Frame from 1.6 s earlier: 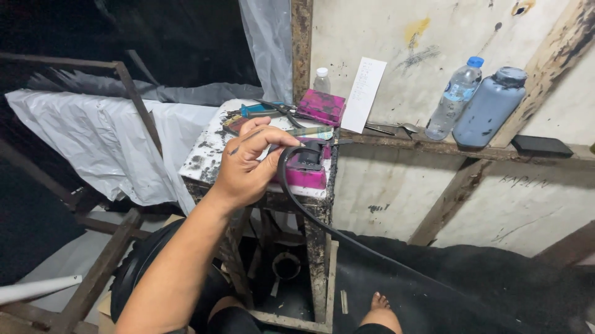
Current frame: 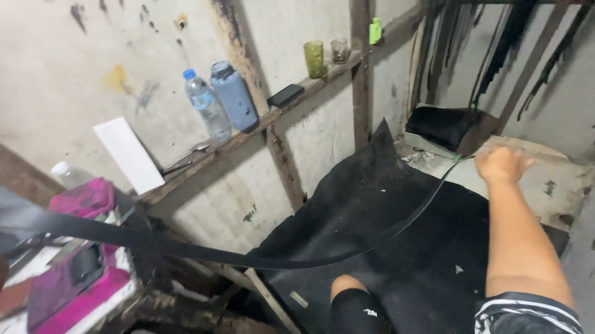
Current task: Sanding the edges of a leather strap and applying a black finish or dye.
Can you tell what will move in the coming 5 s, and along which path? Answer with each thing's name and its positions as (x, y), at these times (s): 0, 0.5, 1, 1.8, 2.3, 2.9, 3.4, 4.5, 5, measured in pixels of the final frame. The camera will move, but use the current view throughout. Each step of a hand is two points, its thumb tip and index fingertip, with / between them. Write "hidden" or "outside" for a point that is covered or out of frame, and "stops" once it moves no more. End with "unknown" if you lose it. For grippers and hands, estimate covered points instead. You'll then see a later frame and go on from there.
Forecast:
long black leather strap: (297, 264) (307, 200) (366, 114) outside outside outside outside outside outside
right hand: (483, 153)/(489, 157) (465, 183)/(468, 185) (488, 169)/(484, 172) outside outside outside outside outside outside

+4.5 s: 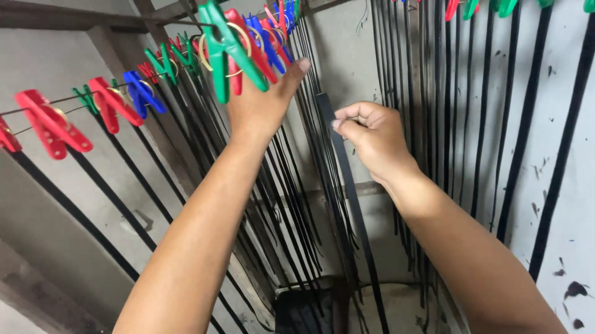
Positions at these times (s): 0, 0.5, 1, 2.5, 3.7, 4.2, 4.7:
long black leather strap: (354, 204) (352, 181) (355, 169) (350, 178) (331, 187) (324, 195) (324, 195)
left hand: (307, 62)/(272, 38) (263, 61)/(246, 41) (254, 24)/(254, 34) (261, 22)/(265, 13) (256, 21)/outside (200, 37)/(202, 50) (236, 182)/(196, 134)
right hand: (336, 122)/(334, 117) (329, 102)/(326, 90) (322, 86)/(317, 72) (307, 81)/(299, 65) (333, 170)/(318, 164) (331, 188)/(317, 184) (349, 207)/(338, 199)

